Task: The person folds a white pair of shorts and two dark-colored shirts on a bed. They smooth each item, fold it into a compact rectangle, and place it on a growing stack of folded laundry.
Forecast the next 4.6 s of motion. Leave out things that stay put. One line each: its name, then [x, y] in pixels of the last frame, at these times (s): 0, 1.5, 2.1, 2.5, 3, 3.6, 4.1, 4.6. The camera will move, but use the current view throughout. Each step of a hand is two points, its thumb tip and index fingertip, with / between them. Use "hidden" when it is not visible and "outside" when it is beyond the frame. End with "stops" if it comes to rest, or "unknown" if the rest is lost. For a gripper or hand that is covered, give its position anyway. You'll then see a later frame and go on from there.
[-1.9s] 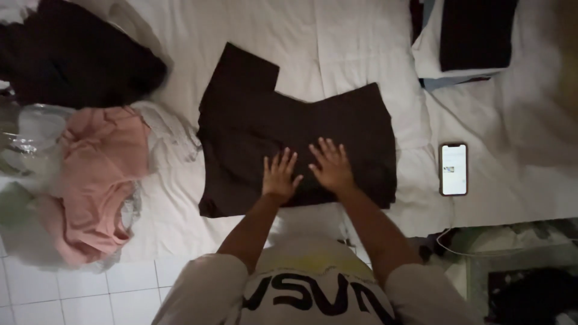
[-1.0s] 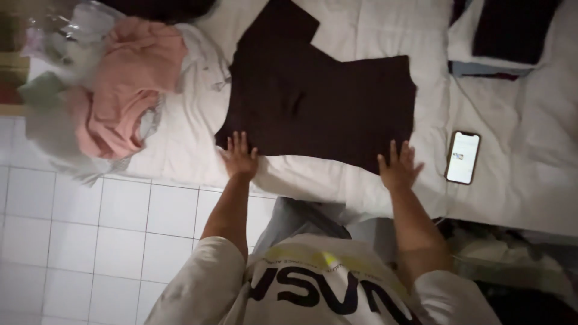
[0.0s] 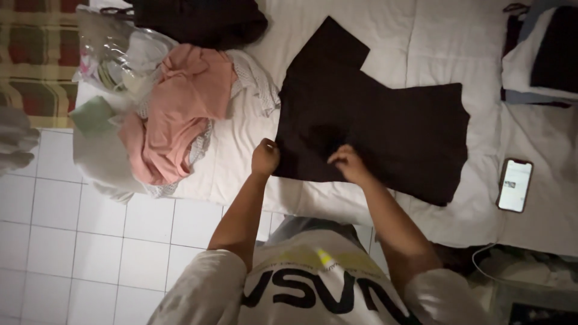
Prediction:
dark brown short-sleeved shirt: [363, 125] [362, 125] [362, 125] [355, 112] [360, 109] [360, 109] [370, 111] [371, 123]
left hand: [275, 147]/[273, 146] [315, 152]/[319, 138] [280, 107]/[275, 94] [273, 105]/[268, 109] [311, 105]/[300, 85] [342, 112]/[334, 87] [317, 84]/[312, 67] [317, 67]/[302, 66]
right hand: [337, 165]/[330, 162] [404, 161]/[428, 153] [311, 87]/[308, 70] [291, 57]/[293, 55] [310, 77]/[307, 61] [363, 116]/[366, 97] [446, 101]/[454, 92] [431, 100]/[429, 96]

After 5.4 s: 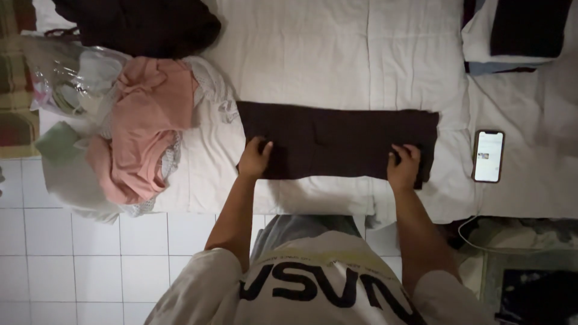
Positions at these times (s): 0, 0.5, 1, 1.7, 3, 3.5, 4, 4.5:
dark brown short-sleeved shirt: [336, 144] [335, 142] [335, 142] [333, 138] [333, 138] [335, 141] [330, 143] [313, 140]
left hand: [271, 143]/[264, 141] [276, 131]/[258, 142] [272, 135]/[270, 133] [285, 138]/[279, 115] [380, 147]/[372, 126] [387, 150]/[377, 133] [404, 161]/[392, 129] [359, 147]/[345, 132]
right hand: [392, 153]/[393, 147] [388, 154]/[392, 142] [309, 140]/[304, 130] [294, 136]/[291, 116] [402, 116]/[401, 113] [410, 121]/[423, 124] [391, 145]/[399, 140] [382, 141]/[387, 134]

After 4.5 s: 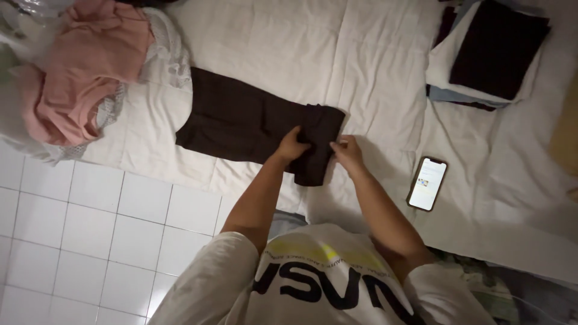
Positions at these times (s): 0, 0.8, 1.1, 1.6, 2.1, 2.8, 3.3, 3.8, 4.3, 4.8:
dark brown short-sleeved shirt: [260, 125] [240, 121] [236, 119] [241, 122] [241, 122] [241, 122] [243, 123] [235, 88] [255, 97] [300, 102]
left hand: [310, 145]/[301, 127] [249, 118]/[236, 104] [212, 112]/[202, 97] [213, 105]/[223, 93] [224, 109]/[214, 81] [220, 126]/[217, 101] [227, 122]/[224, 113] [196, 69]/[223, 79] [190, 42]/[221, 56] [229, 53]/[259, 65]
right hand: [332, 144]/[340, 138] [277, 130]/[288, 115] [249, 130]/[262, 112] [240, 127]/[249, 108] [255, 119]/[279, 103] [252, 133]/[270, 117] [263, 125]/[276, 114] [183, 132]/[190, 128] [311, 100]/[310, 98] [332, 122]/[348, 107]

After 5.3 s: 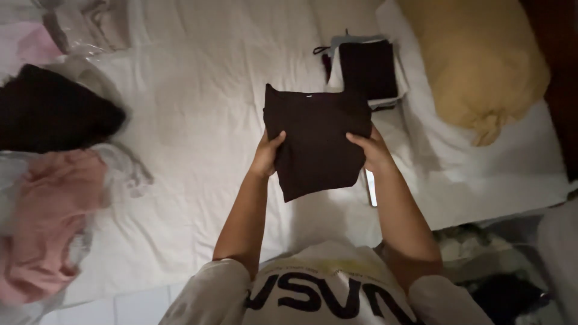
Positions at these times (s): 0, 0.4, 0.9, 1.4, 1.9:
dark brown short-sleeved shirt: [318, 142] [351, 114] [362, 75] [356, 77] [358, 71]
left hand: [285, 131]/[274, 118] [336, 113]/[318, 99] [348, 73]/[335, 61] [328, 51]/[316, 57] [357, 74]/[352, 57]
right hand: [345, 136]/[353, 119] [377, 113]/[385, 95] [383, 61]/[391, 48] [385, 59]/[392, 60] [357, 71]/[365, 54]

